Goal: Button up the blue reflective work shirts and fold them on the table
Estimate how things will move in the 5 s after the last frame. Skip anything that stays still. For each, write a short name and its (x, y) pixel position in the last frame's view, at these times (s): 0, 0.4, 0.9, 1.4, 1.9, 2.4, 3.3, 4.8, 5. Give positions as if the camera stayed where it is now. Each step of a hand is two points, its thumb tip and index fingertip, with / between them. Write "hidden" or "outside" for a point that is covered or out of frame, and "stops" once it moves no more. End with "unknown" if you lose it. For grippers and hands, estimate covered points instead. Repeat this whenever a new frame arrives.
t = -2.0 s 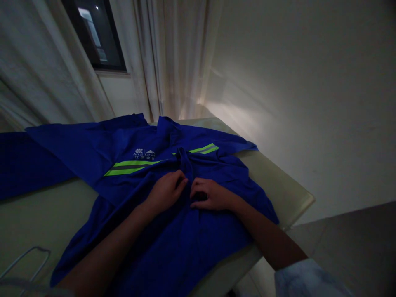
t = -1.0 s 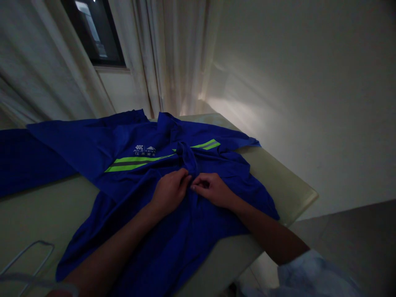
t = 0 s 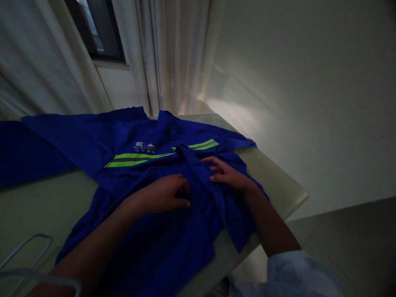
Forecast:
left hand: (187, 200)/(186, 194) (187, 202)/(189, 203) (189, 198)/(189, 200) (190, 194)/(193, 197) (191, 195)/(195, 194) (190, 202)/(196, 202) (189, 196)/(195, 197) (190, 189)/(191, 192) (194, 184)/(193, 187)
right hand: (208, 181)/(201, 163) (204, 179)/(202, 170) (195, 212)/(197, 194) (199, 189)/(200, 178) (204, 202)/(197, 183) (205, 189)/(206, 186) (197, 202)/(199, 195) (197, 192)/(196, 189) (196, 188)/(198, 186)

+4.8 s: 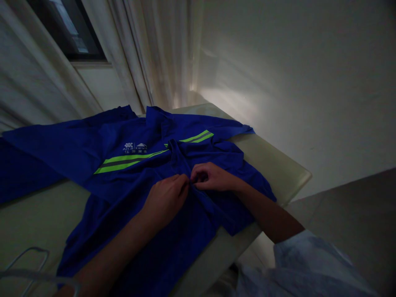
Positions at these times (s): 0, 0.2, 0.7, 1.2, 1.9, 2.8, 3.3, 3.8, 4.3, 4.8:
left hand: (186, 185)/(187, 189) (188, 180)/(189, 184) (190, 185)/(187, 182) (188, 191)/(183, 192) (208, 219)/(209, 217) (179, 187)/(180, 186) (182, 186)/(183, 186) (183, 186)/(182, 183) (177, 181)/(180, 182) (177, 183)/(180, 184)
right hand: (193, 188)/(192, 185) (191, 185)/(193, 182) (191, 186)/(194, 184) (189, 188)/(191, 188) (182, 189)/(188, 183) (185, 182)/(187, 179) stops

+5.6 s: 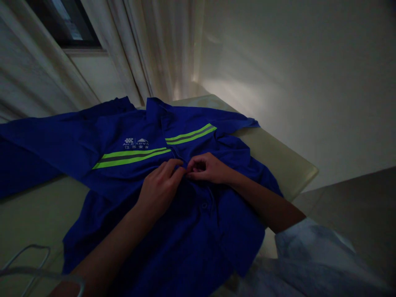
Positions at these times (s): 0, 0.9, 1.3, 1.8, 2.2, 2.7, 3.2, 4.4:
left hand: (179, 174)/(184, 174) (181, 174)/(183, 173) (181, 174)/(183, 174) (182, 174)/(182, 173) (183, 173)/(183, 174) (182, 173)/(183, 175) (181, 179)/(187, 176) (183, 183)/(189, 181)
right hand: (185, 179)/(189, 175) (186, 176)/(189, 173) (186, 176)/(189, 173) (187, 175)/(189, 172) (187, 175)/(188, 170) (187, 170)/(189, 169) (187, 169)/(189, 169) (188, 166)/(190, 167)

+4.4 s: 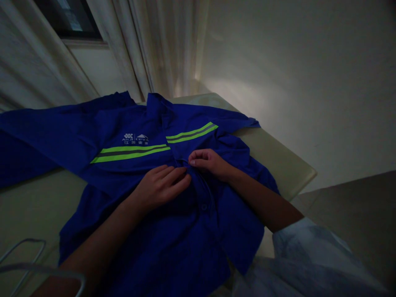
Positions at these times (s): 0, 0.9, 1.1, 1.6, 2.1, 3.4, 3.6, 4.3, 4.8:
left hand: (183, 180)/(189, 178) (185, 176)/(187, 177) (183, 177)/(189, 177) (189, 173)/(186, 171) (183, 175)/(181, 177) (184, 176)/(187, 170) (181, 172)/(185, 168) (179, 171)/(175, 169) (187, 172)/(185, 172)
right hand: (188, 163)/(190, 164) (187, 170)/(190, 169) (188, 171)/(189, 170) (185, 172)/(188, 170) (183, 173)/(185, 173) (187, 176)/(187, 168) (188, 175)/(188, 170) (187, 170)/(187, 167) (189, 167)/(188, 169)

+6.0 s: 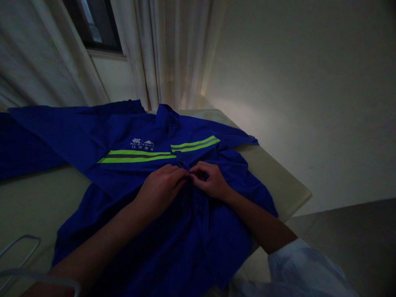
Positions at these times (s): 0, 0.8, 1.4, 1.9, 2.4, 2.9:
left hand: (184, 179)/(188, 179) (183, 177)/(184, 176) (183, 179)/(184, 180) (179, 179)/(185, 183) (182, 185)/(189, 188) (189, 182)/(182, 180)

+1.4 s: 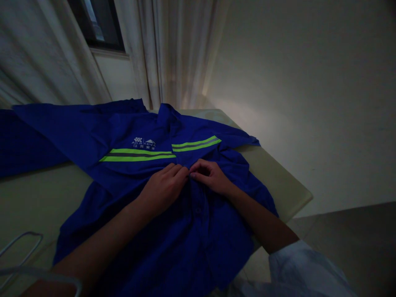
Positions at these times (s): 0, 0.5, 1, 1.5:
left hand: (184, 178)/(185, 180) (180, 178)/(186, 183) (184, 184)/(190, 188) (190, 182)/(183, 180)

